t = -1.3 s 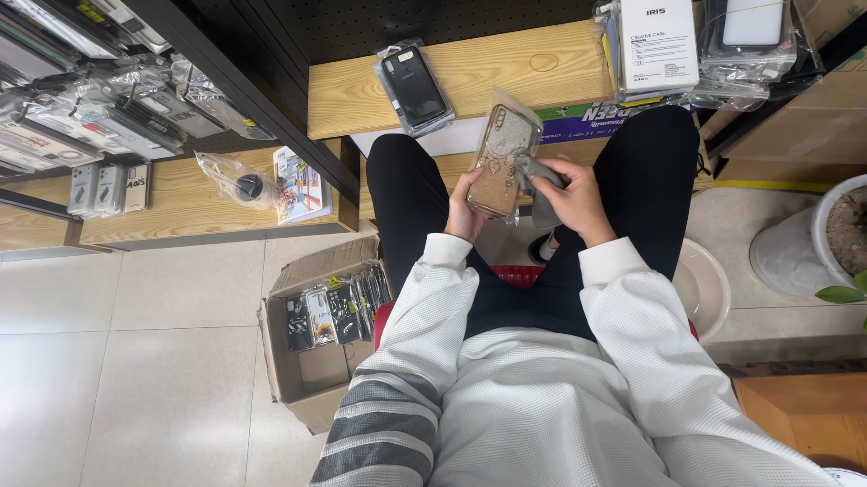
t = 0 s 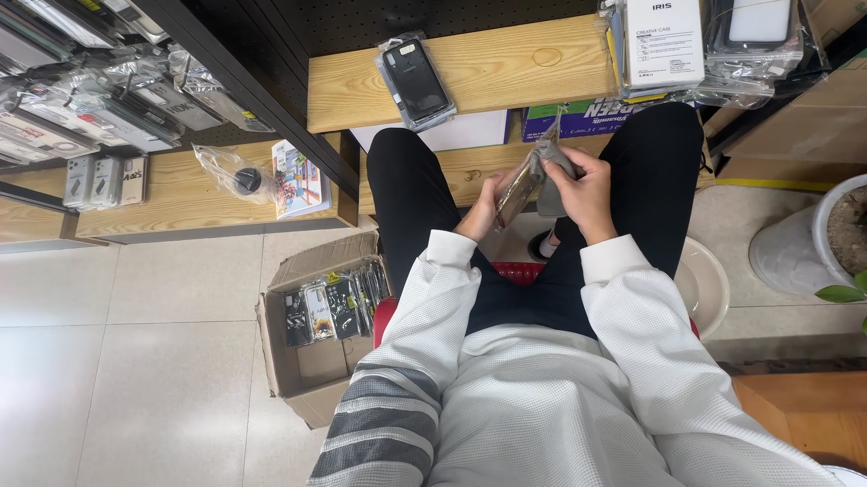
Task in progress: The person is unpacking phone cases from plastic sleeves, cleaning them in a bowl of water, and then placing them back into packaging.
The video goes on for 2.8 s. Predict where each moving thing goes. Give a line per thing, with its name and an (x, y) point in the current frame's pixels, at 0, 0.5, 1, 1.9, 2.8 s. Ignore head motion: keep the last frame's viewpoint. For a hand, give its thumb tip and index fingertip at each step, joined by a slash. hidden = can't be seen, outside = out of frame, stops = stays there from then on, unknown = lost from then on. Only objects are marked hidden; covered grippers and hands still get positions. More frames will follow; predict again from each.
phone case in clear plastic sleeve: (523, 184) (517, 163) (498, 153) (516, 165) (492, 151)
gray cleaning cloth: (553, 173) (532, 185) (541, 171) (554, 168) (533, 179)
left hand: (514, 158)/(532, 162) (508, 171)/(520, 145) (498, 162)/(472, 147) (509, 171)/(501, 149) (482, 160)/(474, 141)
right hand: (544, 163)/(546, 147) (520, 185)/(516, 166) (532, 175)/(530, 155) (546, 165)/(546, 147) (521, 183)/(518, 164)

